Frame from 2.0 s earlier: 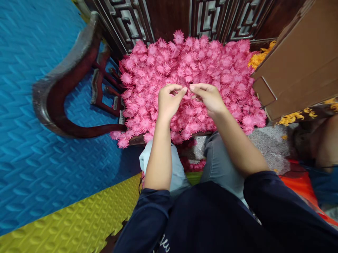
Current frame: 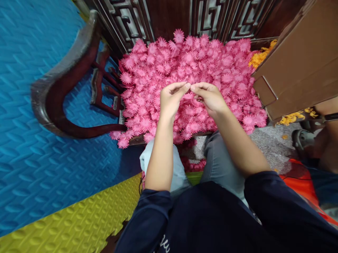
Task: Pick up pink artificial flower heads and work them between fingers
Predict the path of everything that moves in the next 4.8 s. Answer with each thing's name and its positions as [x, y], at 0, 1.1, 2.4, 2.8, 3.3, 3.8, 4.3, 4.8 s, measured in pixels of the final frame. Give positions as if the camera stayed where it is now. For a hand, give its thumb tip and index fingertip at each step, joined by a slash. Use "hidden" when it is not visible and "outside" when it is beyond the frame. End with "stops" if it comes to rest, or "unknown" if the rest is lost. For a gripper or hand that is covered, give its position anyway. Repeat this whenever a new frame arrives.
pink artificial flower head: [190, 89] [190, 87] [187, 87] [190, 86] [201, 78] [191, 84] [191, 87] [189, 89]
left hand: [191, 84]/[189, 86] [191, 85]/[189, 90] [186, 85]/[187, 87] [184, 83]/[183, 88] [162, 78]/[158, 83] [173, 87]/[173, 89] [180, 87]/[179, 90] [181, 87]/[180, 89]
right hand: [188, 86]/[190, 89] [191, 82]/[187, 85] [189, 83]/[188, 88] [190, 81]/[191, 90] [206, 75]/[204, 82] [195, 85]/[196, 88] [192, 86]/[199, 92] [189, 82]/[194, 94]

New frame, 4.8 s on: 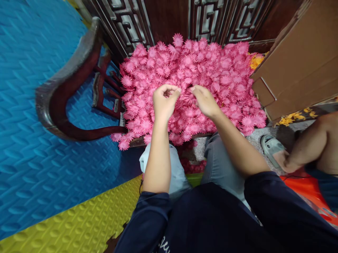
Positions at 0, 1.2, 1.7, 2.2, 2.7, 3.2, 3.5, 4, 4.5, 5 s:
left hand: [180, 90]/[179, 91] [184, 84]/[182, 92] [182, 90]/[181, 93] [182, 87]/[181, 96] [188, 85]/[184, 95] [188, 90]/[185, 92] [184, 92]/[185, 93] [190, 93]/[183, 95] [189, 92]/[185, 92] [189, 90]/[181, 95]
right hand: [188, 85]/[193, 96] [186, 89]/[194, 95] [184, 94]/[191, 99] [189, 82]/[191, 88] [183, 89]/[188, 87] [186, 87]/[190, 90] [183, 90]/[193, 96] [184, 92]/[194, 96] [188, 87]/[197, 94] [186, 89]/[196, 95]

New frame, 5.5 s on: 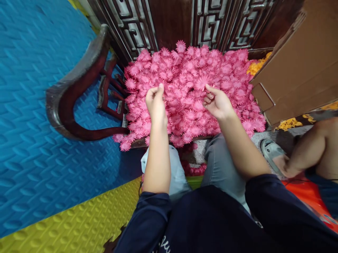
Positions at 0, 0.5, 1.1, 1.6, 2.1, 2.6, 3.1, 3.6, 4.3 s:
pink artificial flower head: [201, 84] [192, 95] [187, 98] [191, 96] [190, 97] [190, 93] stops
left hand: [162, 80]/[162, 88] [191, 94]/[191, 96] [184, 91]/[179, 87] [173, 87]/[174, 88] [185, 96]/[186, 98] [186, 93]/[187, 92] [189, 93]/[187, 89] [187, 96]/[188, 96] [186, 94]/[183, 95]
right hand: [203, 83]/[210, 93] [189, 93]/[197, 99] [187, 94]/[192, 97] [192, 89]/[193, 94] [190, 88]/[195, 96] [189, 91]/[193, 96] [188, 93]/[191, 93] [190, 93]/[191, 93] [190, 93]/[188, 92]

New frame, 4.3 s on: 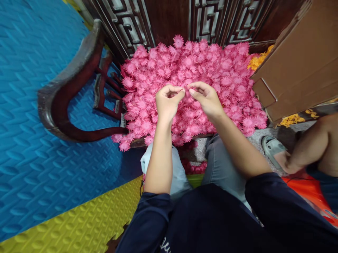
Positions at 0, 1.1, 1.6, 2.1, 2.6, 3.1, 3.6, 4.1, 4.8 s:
pink artificial flower head: [187, 91] [187, 94] [195, 85] [219, 78] [197, 87] [192, 93] [188, 94] stops
left hand: [184, 91]/[181, 92] [191, 93]/[180, 99] [183, 80]/[179, 94] [144, 78]/[145, 90] [158, 79]/[150, 84] [191, 97]/[190, 91] [189, 95]/[185, 95] [189, 96]/[185, 88] [187, 97]/[185, 88]
right hand: [188, 90]/[186, 89] [185, 97]/[186, 97] [196, 82]/[193, 87] [222, 75]/[217, 80] [199, 82]/[200, 90] [189, 96]/[192, 97] [187, 94]/[189, 95] stops

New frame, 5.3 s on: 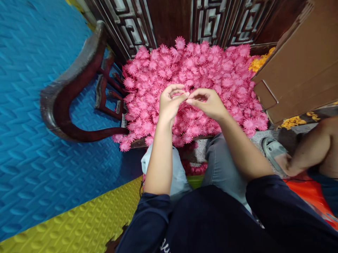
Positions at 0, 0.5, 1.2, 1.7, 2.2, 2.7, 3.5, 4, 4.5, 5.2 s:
pink artificial flower head: [188, 96] [188, 96] [190, 93] [197, 87] [207, 84] [193, 92] [188, 94] [189, 94] [187, 95] [200, 81]
left hand: [188, 95]/[183, 88] [187, 91]/[184, 88] [189, 94]/[184, 89] [180, 86]/[174, 84] [157, 83]/[151, 84] [178, 88]/[172, 86] [187, 93]/[182, 90] [187, 96]/[183, 89] [188, 97]/[185, 90] [164, 82]/[161, 82]
right hand: [185, 102]/[190, 101] [188, 96]/[189, 94] [189, 95]/[189, 95] [201, 84]/[198, 89] [212, 80]/[209, 83] [196, 89]/[197, 89] [187, 99]/[190, 96] [190, 93]/[192, 94] [186, 98]/[191, 97] [203, 86]/[205, 89]

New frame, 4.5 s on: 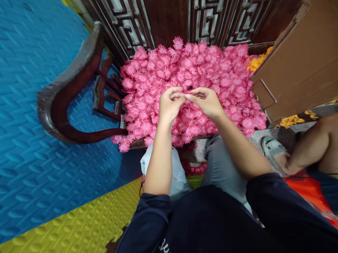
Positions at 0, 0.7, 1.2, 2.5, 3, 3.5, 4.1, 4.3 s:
pink artificial flower head: [185, 95] [198, 81] [186, 93] [187, 97] [186, 98] [187, 96] [187, 93] [185, 96]
pink artificial flower petal layer: hidden hidden hidden [177, 107] [183, 99] [185, 96] [164, 86] [149, 89]
left hand: [187, 97]/[183, 90] [162, 83]/[159, 82] [170, 88]/[164, 85] [177, 109]/[175, 104] [180, 99]/[182, 99] [187, 97]/[187, 100] [154, 82]/[159, 86] [143, 84]/[141, 85]
right hand: [184, 98]/[189, 97] [201, 86]/[203, 89] [191, 94]/[192, 96] [192, 97]/[190, 99] [189, 98]/[188, 100] [185, 97]/[189, 97] [189, 93]/[193, 96] [189, 98]/[189, 99]

